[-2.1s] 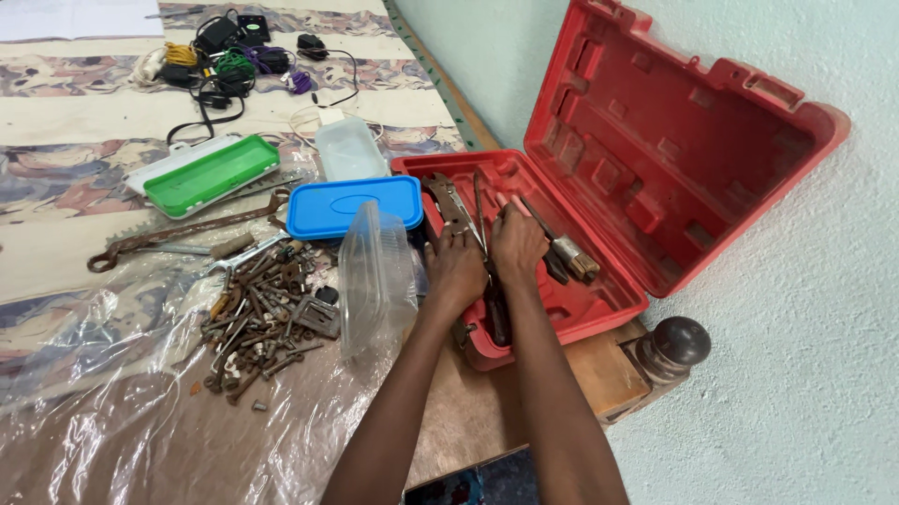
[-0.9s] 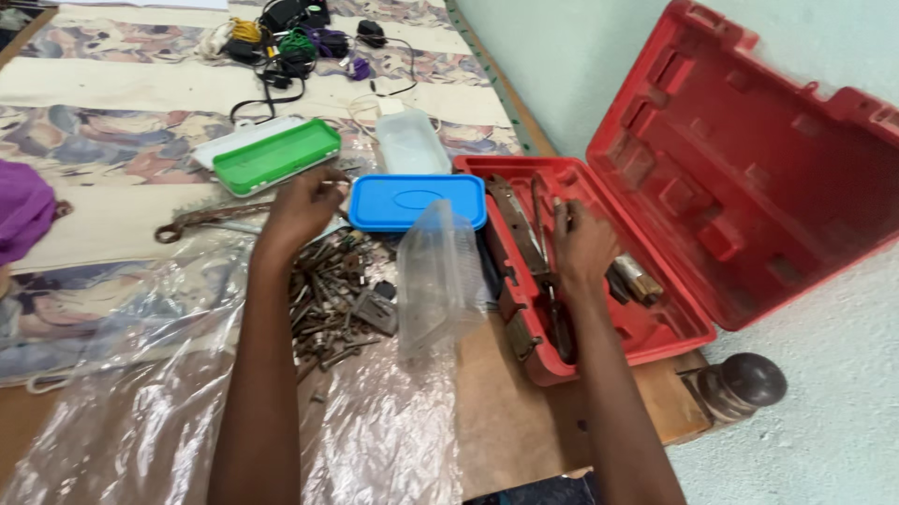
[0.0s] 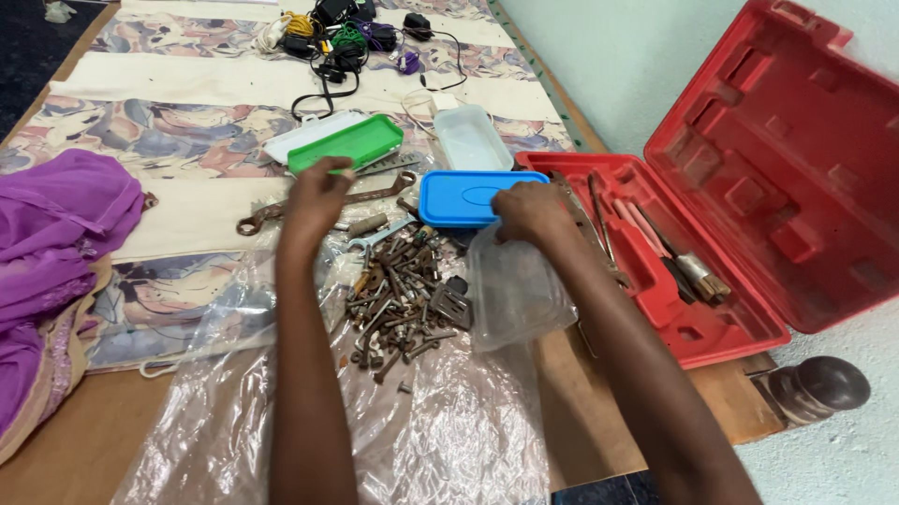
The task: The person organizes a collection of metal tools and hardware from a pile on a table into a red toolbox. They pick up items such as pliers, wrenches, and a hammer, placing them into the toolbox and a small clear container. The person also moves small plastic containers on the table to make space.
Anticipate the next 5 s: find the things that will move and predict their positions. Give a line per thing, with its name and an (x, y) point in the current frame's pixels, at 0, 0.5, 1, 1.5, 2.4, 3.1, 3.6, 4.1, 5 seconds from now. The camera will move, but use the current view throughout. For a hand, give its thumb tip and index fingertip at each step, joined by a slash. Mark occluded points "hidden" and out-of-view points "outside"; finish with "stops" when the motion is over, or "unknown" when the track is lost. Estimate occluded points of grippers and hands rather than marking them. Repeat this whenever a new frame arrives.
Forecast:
blue plastic lid: (480, 196) (480, 194) (498, 185) (517, 123) (486, 178) (483, 189) stops
small translucent plastic tub: (472, 140) (472, 140) (472, 140) (472, 140) (447, 128) (473, 167) (480, 166) stops
large clear plastic container: (517, 285) (525, 285) (525, 285) (525, 285) (525, 285) (525, 285) (525, 285) (516, 283) (235, 275)
left hand: (353, 179)/(351, 166) (441, 220)/(436, 205) (432, 189)/(435, 176) (436, 177)/(437, 160) (425, 145)/(444, 135) (471, 214)/(483, 204) (472, 204)/(494, 185) (511, 230)/(488, 231) (157, 218)/(122, 207)
right hand: (498, 241)/(500, 211) (481, 223)/(494, 198) (504, 200)/(507, 206) (563, 155)/(567, 148) (515, 163)/(523, 156) (522, 172)/(522, 165) (521, 177)/(521, 165) (530, 167)/(529, 161) (387, 281)/(404, 254)

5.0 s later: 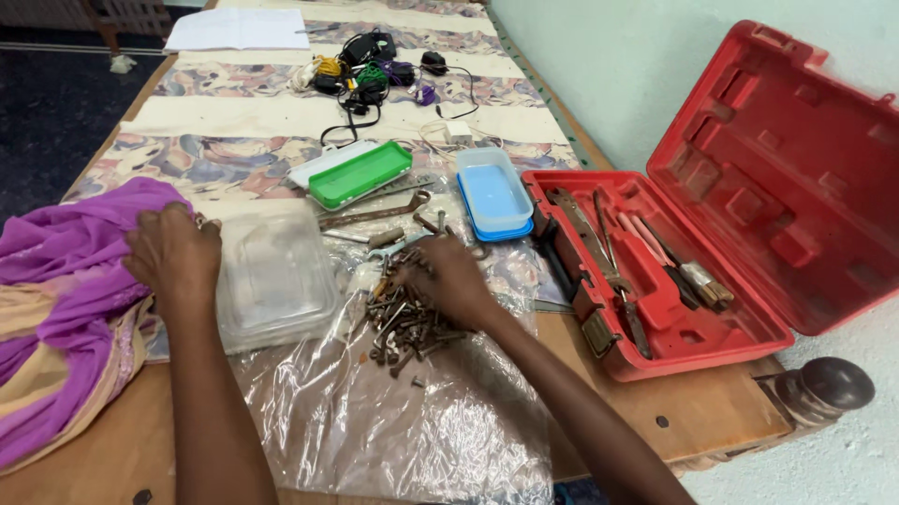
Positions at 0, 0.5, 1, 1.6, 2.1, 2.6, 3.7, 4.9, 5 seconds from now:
large clear plastic container: (274, 276) (226, 281) stops
serrated metal blade: (379, 196) (379, 196) (379, 196) (379, 196) (352, 187) (359, 200) (580, 127) (619, 231) (628, 230)
left hand: (213, 226)/(186, 217) (379, 208)/(379, 197) (340, 238)/(329, 211) (298, 230)/(271, 217) (291, 247)/(259, 225) (285, 233)/(270, 215) (514, 212)/(525, 177) (618, 287)/(627, 240) (621, 286)/(630, 245)
right hand: (405, 281)/(421, 258) (379, 341)/(377, 320) (378, 251)/(380, 236) (286, 223)/(283, 204) (287, 223)/(287, 209) (331, 224)/(325, 215) (621, 124)/(640, 124) (640, 290)/(646, 284) (633, 302)/(642, 287)

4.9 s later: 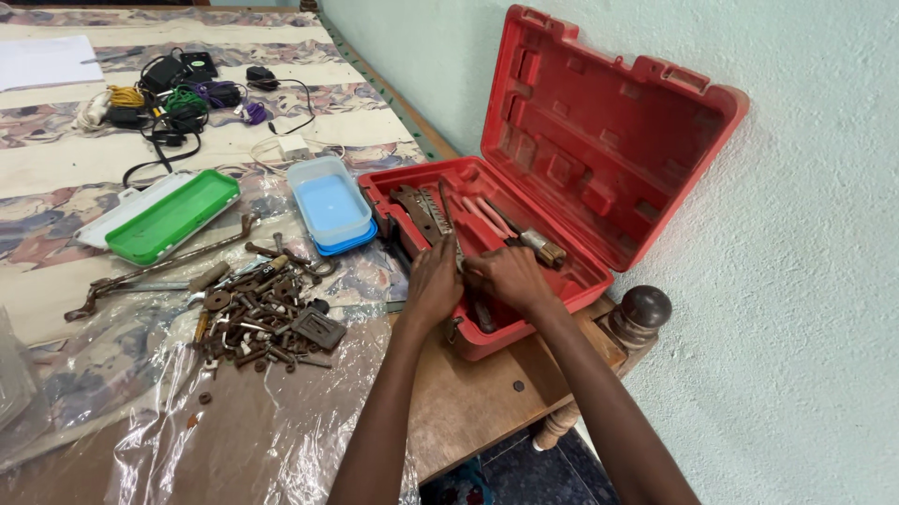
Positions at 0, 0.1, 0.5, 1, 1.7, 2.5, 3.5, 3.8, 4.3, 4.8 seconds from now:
serrated metal blade: (440, 224) (447, 221) (447, 223) (451, 222) (472, 220) (430, 223) (433, 219) (434, 218) (515, 220) (512, 221)
left hand: (452, 277)/(448, 231) (454, 275)/(452, 235) (455, 276)/(453, 243) (456, 276)/(458, 248) (458, 276)/(462, 244) (464, 279)/(469, 240) (459, 269)/(454, 222) (464, 272)/(457, 223) (521, 275)/(520, 234) (522, 269)/(526, 233)
right hand: (467, 276)/(472, 268) (464, 288)/(471, 272) (466, 284)/(470, 265) (478, 273)/(482, 253) (510, 245)/(508, 234) (481, 260)/(483, 257) (470, 266)/(484, 256) (487, 265)/(489, 262) (579, 257)/(582, 247) (546, 255)/(544, 249)

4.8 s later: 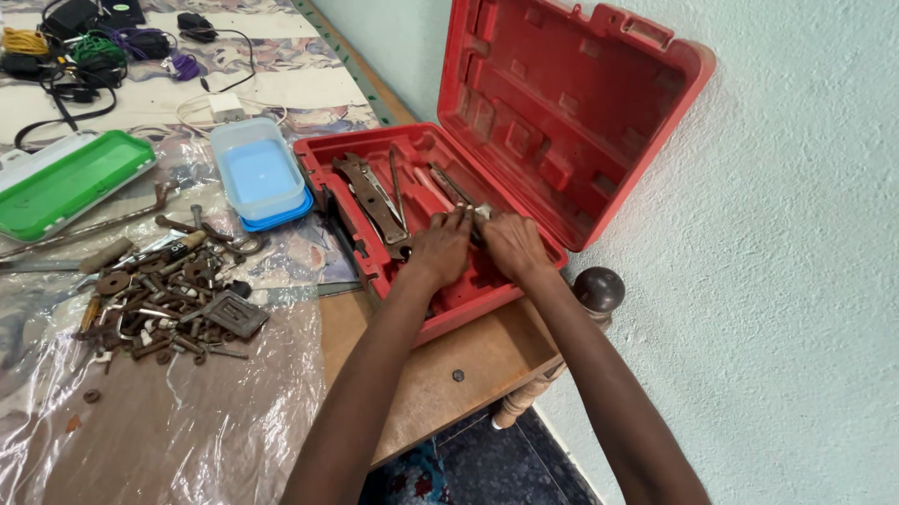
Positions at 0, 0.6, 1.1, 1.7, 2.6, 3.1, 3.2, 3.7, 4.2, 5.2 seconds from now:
serrated metal blade: (461, 196) (462, 215) (459, 218) (422, 205) stops
long rusty ring wrench: (70, 236) (70, 236) (70, 236) (70, 236) (92, 249) (80, 241) (67, 229) (96, 161) (296, 140) (384, 191)
left hand: (460, 249)/(466, 210) (474, 252)/(473, 226) (418, 213)/(413, 191) (118, 217)/(115, 202) outside outside outside outside (182, 144)/(193, 111) (385, 191)/(377, 178)
right hand: (485, 234)/(484, 228) (499, 229)/(499, 221) (494, 223)/(490, 215) (227, 219)/(224, 213) (38, 250)/(26, 240) (44, 248)/(15, 232) (22, 232)/(21, 225) (140, 179)/(141, 156) (341, 186)/(351, 180) (396, 224)/(411, 229)

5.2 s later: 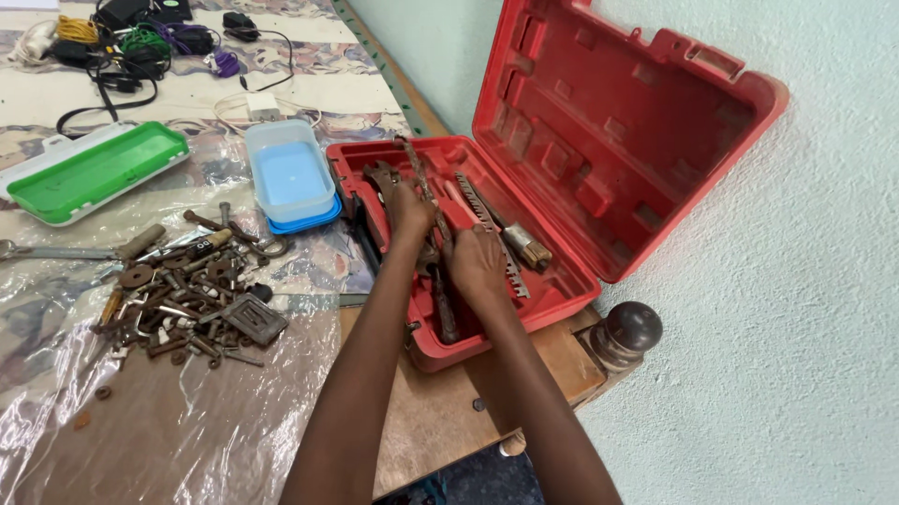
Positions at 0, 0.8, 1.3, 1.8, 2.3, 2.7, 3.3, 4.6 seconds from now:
left hand: (434, 201)/(427, 188) (429, 197)/(431, 193) (429, 196)/(430, 197) (436, 197)/(435, 197) (428, 205)/(425, 193) (427, 204)/(422, 155) (423, 181)/(425, 173) (231, 259)/(237, 246)
right hand: (448, 238)/(462, 244) (477, 230)/(471, 227) (450, 242)/(464, 236) (439, 251)/(457, 237) (441, 250)/(453, 244) (444, 249)/(455, 246) (468, 214)/(479, 217) (457, 222)/(468, 224)

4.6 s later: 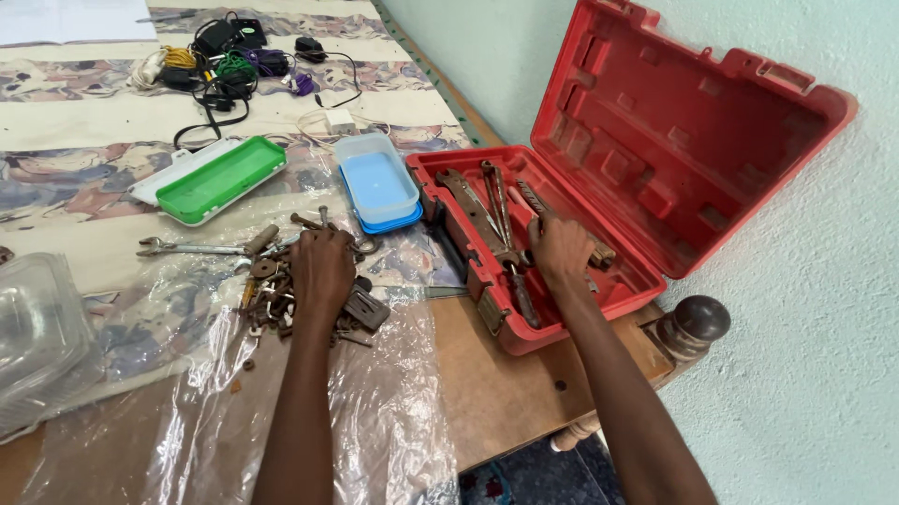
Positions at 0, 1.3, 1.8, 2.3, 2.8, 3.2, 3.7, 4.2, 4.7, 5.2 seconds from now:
silver open-ended wrench: (201, 250) (201, 250) (189, 253) (196, 247) (184, 232) (167, 236) (159, 230) (337, 203) (513, 190) (560, 218)
left hand: (342, 250)/(345, 239) (206, 262)/(184, 244) (193, 258)/(163, 253) (186, 255)/(155, 254) (199, 246)/(190, 233) (169, 241)/(177, 228) (147, 237)/(161, 226) (333, 229)/(326, 203) (517, 242)/(518, 202) (543, 251)/(539, 224)
right hand: (535, 221)/(543, 223) (244, 255)/(253, 242) (221, 271)/(216, 258) (214, 263)/(218, 246) (198, 253)/(198, 235) (178, 251)/(175, 224) (220, 250)/(195, 218) (383, 226)/(376, 211) (545, 213)/(546, 212) (588, 222)/(587, 223)

